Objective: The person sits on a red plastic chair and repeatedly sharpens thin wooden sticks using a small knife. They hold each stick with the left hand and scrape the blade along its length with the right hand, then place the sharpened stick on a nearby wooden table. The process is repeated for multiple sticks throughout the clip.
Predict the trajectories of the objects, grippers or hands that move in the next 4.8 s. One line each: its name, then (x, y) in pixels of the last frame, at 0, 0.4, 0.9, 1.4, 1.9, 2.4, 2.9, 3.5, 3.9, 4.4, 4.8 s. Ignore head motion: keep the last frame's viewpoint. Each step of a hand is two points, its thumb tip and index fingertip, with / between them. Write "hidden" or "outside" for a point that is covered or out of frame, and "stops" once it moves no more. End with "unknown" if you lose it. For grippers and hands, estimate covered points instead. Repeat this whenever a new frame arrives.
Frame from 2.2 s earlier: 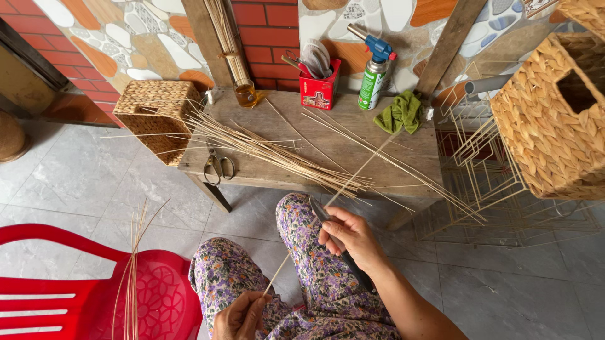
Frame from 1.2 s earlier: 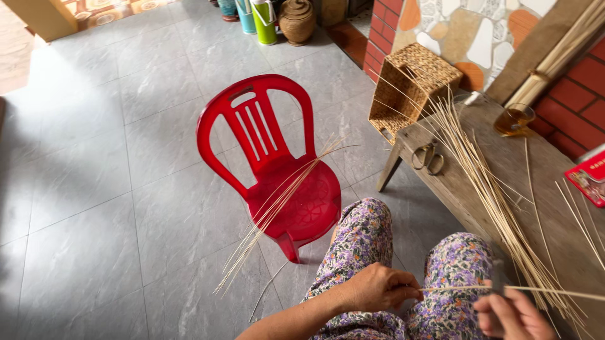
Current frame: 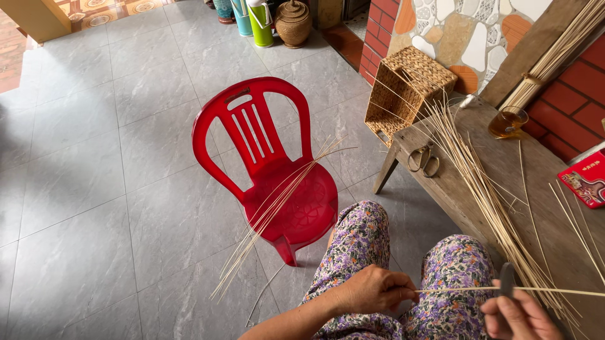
small knife with dark handle: (507, 300) (439, 315) (494, 313) (451, 311) (483, 316) (444, 313) (464, 297) (437, 308) (520, 318) (445, 319) (434, 309)
thin wooden stick: (515, 289) (538, 285) (544, 272) outside (540, 271) (528, 279) (501, 275) (510, 281) (523, 291) (556, 287) (562, 278)
left hand: (413, 296)/(415, 298) (420, 295)/(423, 296) (416, 286)/(417, 294) (420, 283)/(421, 288) (413, 283)/(414, 291) (422, 288)/(427, 289) (419, 290)/(420, 290) (422, 292)/(422, 291) (410, 292)/(412, 297) (405, 289)/(406, 306) (418, 293)/(416, 289)
right hand: (501, 304)/(493, 286) (440, 309)/(434, 293) (486, 290)/(478, 278) (443, 291)/(436, 273) (479, 290)/(470, 283) (444, 300)/(438, 286) (462, 298)/(455, 286) (439, 301)/(433, 288) (516, 304)/(513, 286) (438, 304)/(432, 288) (427, 300)/(423, 284)

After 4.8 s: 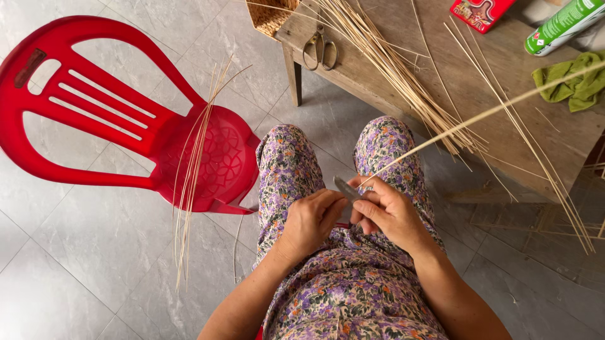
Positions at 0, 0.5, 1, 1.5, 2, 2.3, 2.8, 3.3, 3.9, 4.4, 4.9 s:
small knife with dark handle: (367, 208) (406, 193) (375, 205) (402, 206) (399, 202) (408, 197) (403, 200) (403, 203) (450, 183) (373, 216) (434, 195)
thin wooden stick: (463, 125) (413, 148) (429, 118) (442, 133) (399, 158) (405, 156) (368, 178) (338, 197) (267, 213) (335, 196) (311, 203)
left hand: (344, 205)/(343, 201) (334, 210)/(335, 217) (338, 210)/(339, 212) (330, 215)/(333, 194) (323, 206)/(327, 208) (317, 206)/(321, 200) (334, 200)/(338, 204) (334, 201)/(340, 200) (308, 193)/(315, 193) (336, 200)/(339, 197) (320, 200)/(326, 196)
right hand: (358, 203)/(351, 189) (399, 173)/(392, 169) (365, 197)/(361, 194) (392, 181)/(386, 176) (389, 177)/(381, 172) (399, 172)/(391, 170) (394, 174)/(386, 170) (395, 175)/(388, 171) (451, 156)/(447, 139) (360, 197)/(350, 186) (431, 169)/(429, 147)

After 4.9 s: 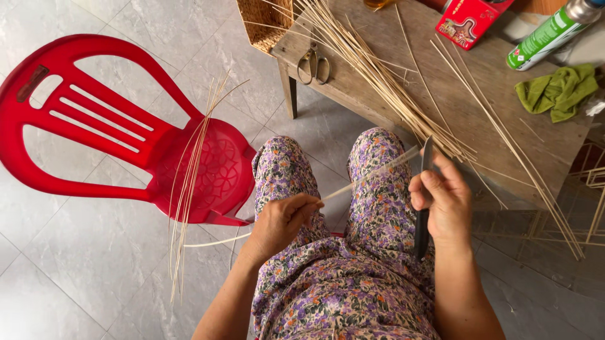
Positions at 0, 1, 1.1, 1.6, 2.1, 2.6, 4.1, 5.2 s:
small knife with dark handle: (423, 198) (456, 195) (450, 197) (390, 212) (421, 197) (459, 189) (428, 216) (518, 161)
thin wooden stick: (304, 208) (378, 165) (374, 178) (353, 207) (371, 205) (410, 213) (299, 130) (527, 112)
left hand: (313, 206)/(320, 201) (285, 194)/(289, 189) (289, 197)/(292, 188) (333, 208)/(341, 204) (337, 214)/(344, 209) (302, 202)/(311, 196) (252, 138)/(248, 122) (320, 164)/(320, 149)
right hand: (420, 174)/(418, 153) (466, 170)/(467, 148) (456, 173)/(456, 150) (384, 193)/(377, 173) (423, 176)/(415, 161) (495, 146)/(484, 147) (390, 208)/(386, 205) (492, 133)/(498, 145)

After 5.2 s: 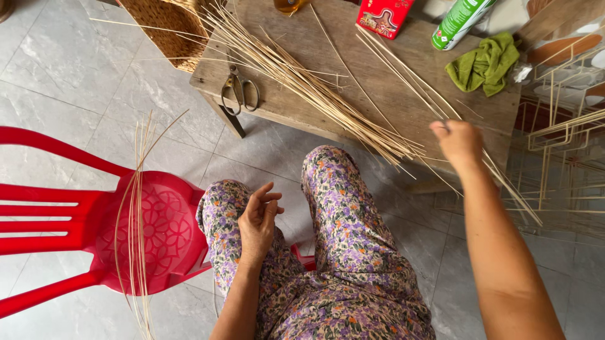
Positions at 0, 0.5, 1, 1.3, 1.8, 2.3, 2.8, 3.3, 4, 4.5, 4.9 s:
small knife with dark handle: (463, 149) (431, 143) (485, 128) (579, 141) (398, 210) (346, 201) (340, 184) (336, 198) (332, 243) (386, 213) (425, 200)
thin wooden stick: (449, 127) (452, 142) stops
thin wooden stick: (369, 98) (378, 106) (462, 134) (560, 111) (380, 138) (194, 152) (214, 212) (296, 230) (313, 223) (289, 256) (273, 262)
left hand: (273, 202)/(270, 185) (272, 203)/(271, 188) (270, 202)/(270, 188) (271, 201)/(271, 188) (300, 211)/(302, 192) (222, 207)/(227, 184) (216, 230)/(224, 215) (286, 250)/(292, 240) (285, 258)/(292, 256) (265, 270)/(272, 267) (259, 266)/(267, 262)
right hand: (434, 127)/(442, 137) (399, 124)/(406, 125) (455, 110)/(455, 105) (562, 98)/(577, 94) (371, 203)/(369, 199) (327, 200)/(322, 199) (339, 190)/(328, 185) (336, 202)/(323, 188) (317, 228)/(307, 224) (381, 190)/(371, 182) (424, 172)/(418, 157)

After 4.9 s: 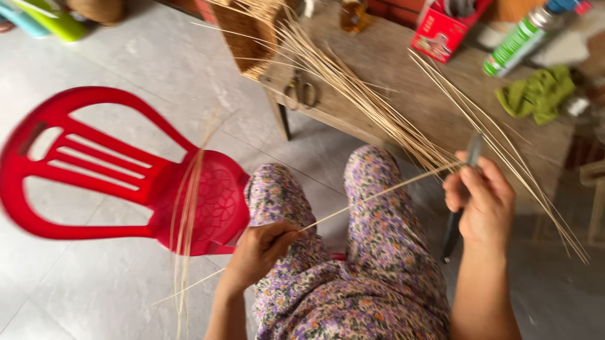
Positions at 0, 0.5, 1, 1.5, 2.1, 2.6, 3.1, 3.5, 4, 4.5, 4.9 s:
small knife with dark handle: (461, 196) (376, 231) (370, 227) (432, 220) (372, 236) (405, 219) (452, 184) (371, 211) (430, 185) (431, 186) (367, 219)
thin wooden stick: (312, 227) (337, 215) (346, 210) (315, 230) (337, 218) (321, 225) (294, 209) (344, 208) (324, 215) (302, 209) (347, 211)
left hand: (295, 235)/(302, 233) (310, 235)/(313, 230) (322, 238)/(324, 232) (298, 244)/(303, 241) (316, 232)/(321, 233) (310, 236)/(315, 238) (285, 223)/(290, 224) (329, 230)/(332, 229) (302, 235)/(307, 235) (294, 222)/(298, 223) (331, 232)/(333, 232)
right hand: (463, 169)/(458, 155) (367, 213)/(358, 200) (365, 217)/(354, 207) (434, 190)/(426, 171) (358, 228)/(347, 200) (396, 196)/(389, 186) (448, 180)/(444, 158) (368, 210)/(360, 196) (428, 181)/(422, 163) (430, 189)/(422, 167) (362, 215)/(352, 206)

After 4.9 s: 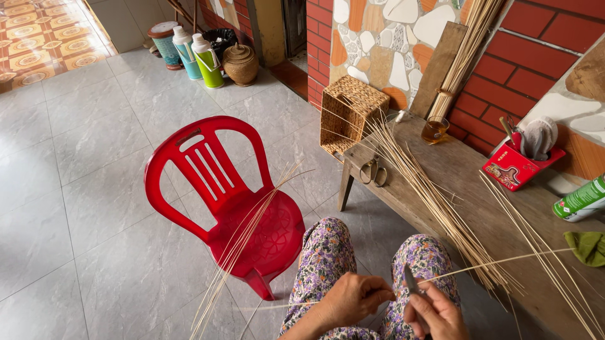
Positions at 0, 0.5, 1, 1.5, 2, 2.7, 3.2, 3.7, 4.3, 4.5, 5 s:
small knife with dark handle: (418, 304) (466, 319) (512, 327) (452, 324) (475, 323) (426, 317) (463, 318) (461, 317) (427, 317) (462, 321) (434, 320)
thin wooden stick: (405, 285) (376, 286) (344, 263) (397, 291) (385, 276) (402, 283) (449, 266) (440, 274) (434, 272) (437, 275) (482, 273)
left hand: (391, 294)/(391, 296) (368, 291)/(369, 291) (345, 269)/(349, 268) (384, 296)/(385, 299) (367, 286)/(372, 286) (382, 291)/(384, 293) (377, 286)/(379, 287) (375, 288)/(376, 292) (385, 289)/(385, 291) (381, 286)/(381, 289) (392, 290)/(391, 285)
right hand: (415, 298)/(406, 286) (465, 289)/(458, 277) (509, 295)/(507, 273) (441, 295)/(432, 286) (465, 300)/(460, 275) (417, 295)/(410, 282) (451, 292)/(448, 269) (454, 289)/(444, 274) (415, 294)/(406, 283) (460, 286)/(451, 269) (420, 295)/(410, 281)

